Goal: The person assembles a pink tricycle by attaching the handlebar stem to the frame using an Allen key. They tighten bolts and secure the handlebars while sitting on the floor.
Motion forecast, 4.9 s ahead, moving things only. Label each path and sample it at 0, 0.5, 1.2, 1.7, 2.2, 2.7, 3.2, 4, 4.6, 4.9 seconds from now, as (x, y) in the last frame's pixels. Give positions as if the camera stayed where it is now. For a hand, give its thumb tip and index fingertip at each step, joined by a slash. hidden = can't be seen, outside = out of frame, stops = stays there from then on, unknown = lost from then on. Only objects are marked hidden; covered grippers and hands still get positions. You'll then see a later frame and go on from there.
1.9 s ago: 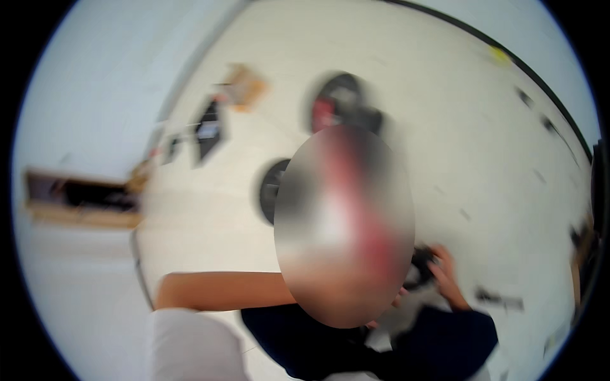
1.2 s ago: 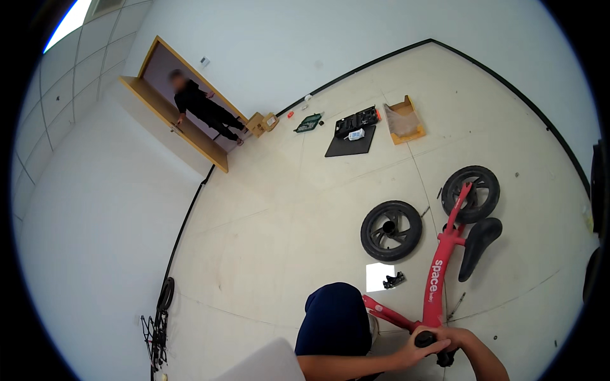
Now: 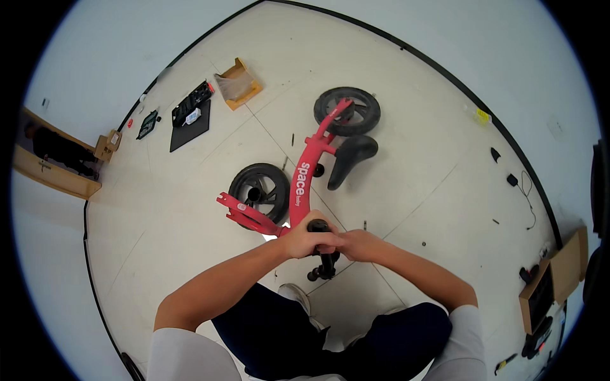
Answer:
pink balance bike with black handlebar: (303, 181) (307, 178) (316, 171) (326, 167) (321, 178) (309, 183) (304, 186) (290, 197) (284, 198) (295, 194)
black Allen key: hidden (305, 256) (317, 220) (327, 190) (324, 200) (322, 217) (336, 203) (337, 236) (357, 273) (357, 283)
left hand: (339, 242)/(330, 250) (319, 251)/(316, 252) (317, 221)/(299, 238) (316, 237)/(300, 246) (321, 254)/(315, 261) (310, 254)/(296, 260) (296, 253)/(285, 259) (287, 255)/(274, 259) (326, 244)/(313, 249) (349, 238)/(330, 251)
right hand: (343, 248)/(337, 247) (337, 253)/(332, 250) (295, 241)/(295, 242) (324, 188)/(325, 201) (319, 197)/(322, 209) (325, 233)/(335, 233) (336, 216)/(337, 218) (333, 234)/(338, 238) (339, 242)/(344, 251) (338, 250)/(342, 254)

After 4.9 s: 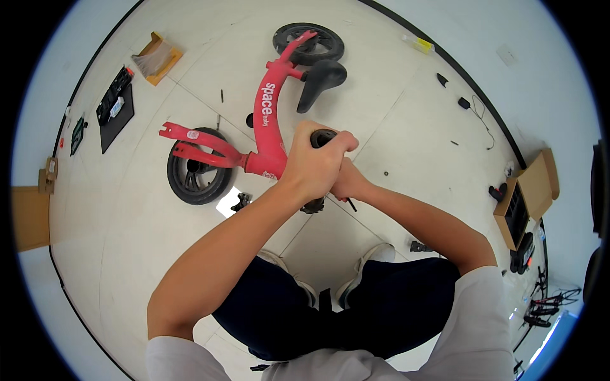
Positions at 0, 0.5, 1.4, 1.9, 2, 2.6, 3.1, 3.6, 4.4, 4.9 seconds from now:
pink balance bike with black handlebar: (268, 105) (259, 105) (280, 106) (281, 105) (283, 105) (283, 101) (283, 102) (286, 110) (261, 111) (252, 107)
black Allen key: (350, 203) (361, 195) (345, 183) (335, 176) (335, 176) (299, 196) (265, 215) (252, 216) (291, 161) (286, 164)
left hand: (342, 138)/(325, 159) (344, 131)/(322, 160) (299, 134)/(284, 164) (293, 150)/(272, 173) (298, 152)/(277, 173) (300, 155)/(281, 169) (285, 158)/(262, 170) (253, 175)/(239, 181) (222, 170)/(211, 178) (221, 169)/(207, 177)
right hand: (317, 174)/(322, 177) (317, 176)/(318, 176) (319, 190)/(330, 178) (347, 159)/(349, 177) (340, 156)/(340, 176) (273, 194)/(270, 190) (313, 196)/(309, 195) (281, 204)/(275, 197) (282, 168)/(282, 174) (272, 186)/(277, 191)

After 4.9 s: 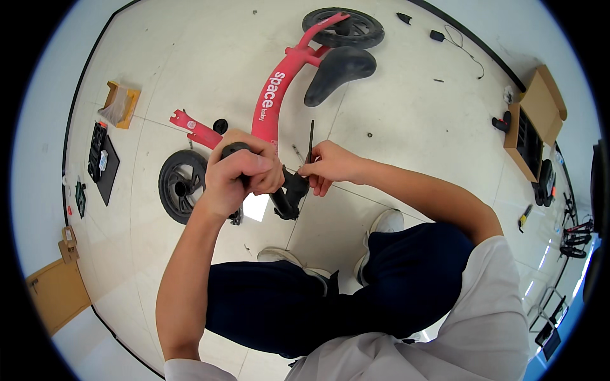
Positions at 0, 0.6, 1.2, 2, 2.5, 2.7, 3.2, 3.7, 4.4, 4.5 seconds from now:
pink balance bike with black handlebar: (272, 93) (268, 94) (264, 95) (265, 94) (263, 94) (263, 95) (262, 96) (263, 101) (265, 112) (265, 113)
black Allen key: (311, 146) (309, 151) (327, 167) (306, 168) (301, 162) (300, 150) (303, 152) (298, 166) (289, 168) (290, 170)
left hand: (260, 169)/(244, 183) (254, 171)/(237, 183) (253, 168)/(236, 183) (259, 162)/(250, 177) (247, 160)/(233, 181) (248, 160)/(235, 179) (240, 158)/(228, 180) (246, 178)/(238, 190) (255, 136)/(253, 152) (257, 135)/(257, 151)
right hand: (304, 173)/(309, 176) (317, 168)/(319, 166) (340, 154)/(347, 160) (310, 162)/(325, 163) (305, 165)/(310, 157) (294, 158)/(298, 153) (299, 172)/(302, 170) (300, 182)/(296, 180) (294, 185)/(292, 182) (295, 185)/(293, 182)

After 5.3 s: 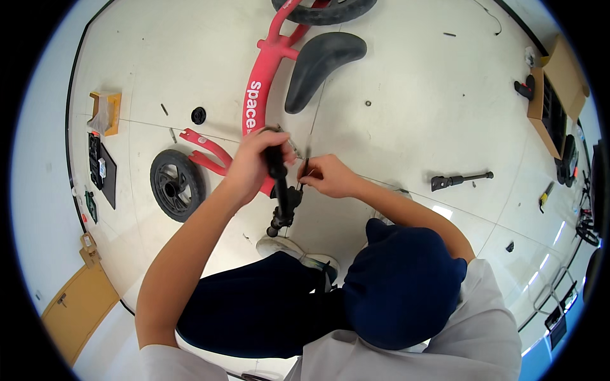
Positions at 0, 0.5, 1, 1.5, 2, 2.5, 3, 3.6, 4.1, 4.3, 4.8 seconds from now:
pink balance bike with black handlebar: (255, 105) (249, 102) (246, 120) stops
black Allen key: (306, 167) (269, 190) (250, 222) (259, 227) (260, 229) (258, 228) (253, 231) (245, 235) (251, 231) stops
left hand: (279, 130)/(279, 147) (176, 249)/(210, 263) (210, 253)/(217, 241) (236, 235)/(235, 230) (240, 243)/(236, 234) (246, 259)/(242, 246) (237, 223)/(221, 202) (235, 233)/(229, 222) (235, 240)/(225, 242) (235, 247)/(230, 239) (230, 235)/(226, 230)
right hand: (304, 180)/(302, 178) (288, 202)/(274, 190) (270, 227)/(257, 217) (276, 224)/(277, 217) (293, 224)/(288, 217) (288, 222)/(285, 219) (277, 229)/(275, 221) (273, 232)/(274, 224) (272, 230)/(273, 223) (272, 230)/(272, 223) (269, 228)/(268, 223)

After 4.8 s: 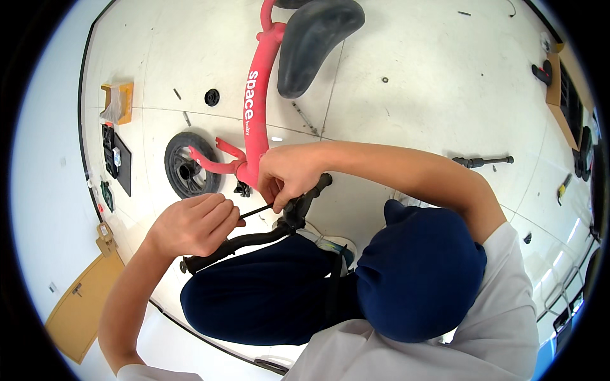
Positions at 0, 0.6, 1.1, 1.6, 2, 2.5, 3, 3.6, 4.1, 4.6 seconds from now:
black Allen key: (254, 211) (257, 211) (249, 222) (249, 207) (267, 191) (261, 165) (275, 176) (280, 191) (278, 195) (276, 198)
left hand: (236, 216)/(231, 210) (243, 212)/(242, 231) (241, 237)/(239, 217) (234, 219)/(226, 209) (252, 196)/(245, 209) (241, 179)/(238, 168) (255, 177)/(258, 169) (251, 210)/(257, 200) (246, 218)/(244, 203) (247, 210)/(247, 201)
right hand: (279, 210)/(279, 204) (279, 211)/(277, 208) (272, 216)/(271, 214) (273, 209)/(268, 201) (282, 197)/(276, 187) (275, 189)/(275, 178) (287, 190)/(289, 185) (293, 197)/(288, 192) (295, 199)/(297, 192) (298, 198)/(298, 193)

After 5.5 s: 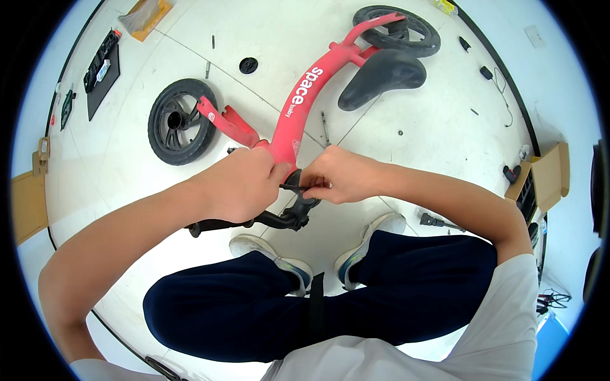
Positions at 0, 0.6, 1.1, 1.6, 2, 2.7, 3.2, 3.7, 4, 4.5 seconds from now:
black Allen key: (291, 188) (289, 183) (291, 187) (303, 190) (306, 191) (299, 191) (298, 188) (296, 184) (301, 185) (298, 181)
left hand: (271, 184)/(270, 185) (277, 163)/(269, 191) (268, 189)/(262, 181) (270, 192)/(261, 186) (267, 194)/(261, 191) (291, 195)/(277, 212) (286, 196)/(297, 185) (283, 179)/(279, 162) (264, 180)/(271, 173) (290, 192)/(277, 204)
right hand: (311, 196)/(309, 190) (312, 193)/(310, 193) (313, 193)/(309, 194) (325, 152)/(319, 145) (326, 162)/(320, 153) (311, 199)/(312, 189) (312, 198)/(312, 189) (314, 194)/(314, 188) stops

